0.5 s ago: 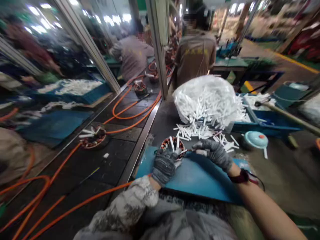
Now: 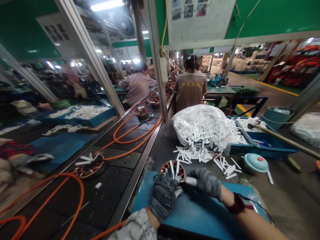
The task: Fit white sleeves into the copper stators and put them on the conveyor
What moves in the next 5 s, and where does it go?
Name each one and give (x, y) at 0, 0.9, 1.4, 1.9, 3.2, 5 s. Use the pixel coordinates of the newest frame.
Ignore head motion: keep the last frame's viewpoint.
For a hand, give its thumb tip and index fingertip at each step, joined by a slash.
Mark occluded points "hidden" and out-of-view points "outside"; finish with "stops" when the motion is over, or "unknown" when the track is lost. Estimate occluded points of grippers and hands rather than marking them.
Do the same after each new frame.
copper stator with orange cable: (173, 172) (171, 175) (151, 172) (81, 204) hidden (39, 235)
left hand: (180, 185)/(180, 178) (180, 191)/(180, 180) (161, 172)/(163, 158) (92, 200)/(85, 197) (181, 176)/(182, 175) (185, 179)/(185, 176)
right hand: (181, 181)/(187, 189) (193, 177)/(189, 196) (213, 208)/(211, 203) (213, 220)/(206, 210) (258, 210)/(257, 206) (259, 210)/(260, 205)

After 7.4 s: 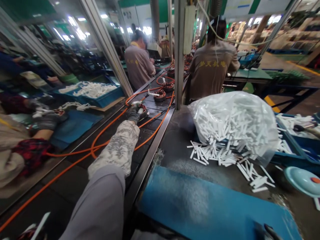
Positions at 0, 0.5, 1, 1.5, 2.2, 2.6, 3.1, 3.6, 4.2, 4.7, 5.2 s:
copper stator with orange cable: hidden (138, 118) (166, 158) (188, 207) (191, 210) (190, 212) (190, 210) (189, 206) (191, 214) (192, 211) (195, 214)

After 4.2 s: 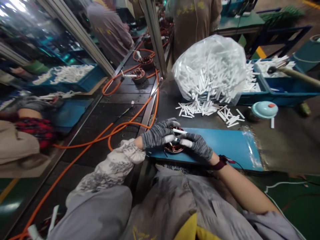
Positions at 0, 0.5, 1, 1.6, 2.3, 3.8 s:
copper stator with orange cable: (174, 141) (176, 141) (177, 140) (173, 135) (174, 131) (173, 131)
white sleeve: hidden hidden hidden hidden (222, 111) (178, 141)
left hand: (175, 137)/(179, 137) (178, 138)/(176, 138) (182, 132)/(184, 121) (161, 139)/(168, 133) (175, 144)/(176, 136) (169, 144)/(176, 135)
right hand: (179, 141)/(175, 140) (178, 140)/(179, 138) (191, 146)/(192, 144) (178, 138)/(179, 145) (214, 116)/(217, 116) (184, 141)/(183, 146)

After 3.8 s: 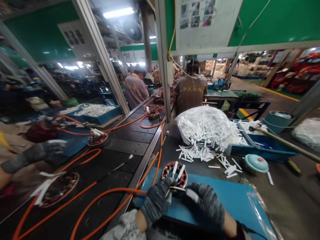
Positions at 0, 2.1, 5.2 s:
copper stator with orange cable: (174, 175) (120, 152) (103, 153)
left hand: (168, 192)/(176, 180) (131, 155)/(124, 149) (174, 168)/(176, 163)
right hand: (186, 188)/(184, 196) (219, 210)/(214, 202) unknown

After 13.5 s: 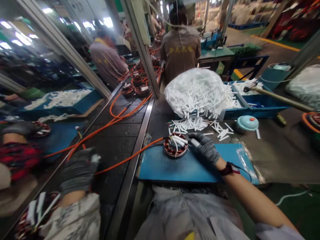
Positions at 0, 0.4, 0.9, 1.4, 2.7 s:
right hand: (191, 140)/(187, 136) (191, 148)/(186, 139) (183, 146)/(176, 142) (180, 143)/(177, 139) (183, 147)/(176, 141)

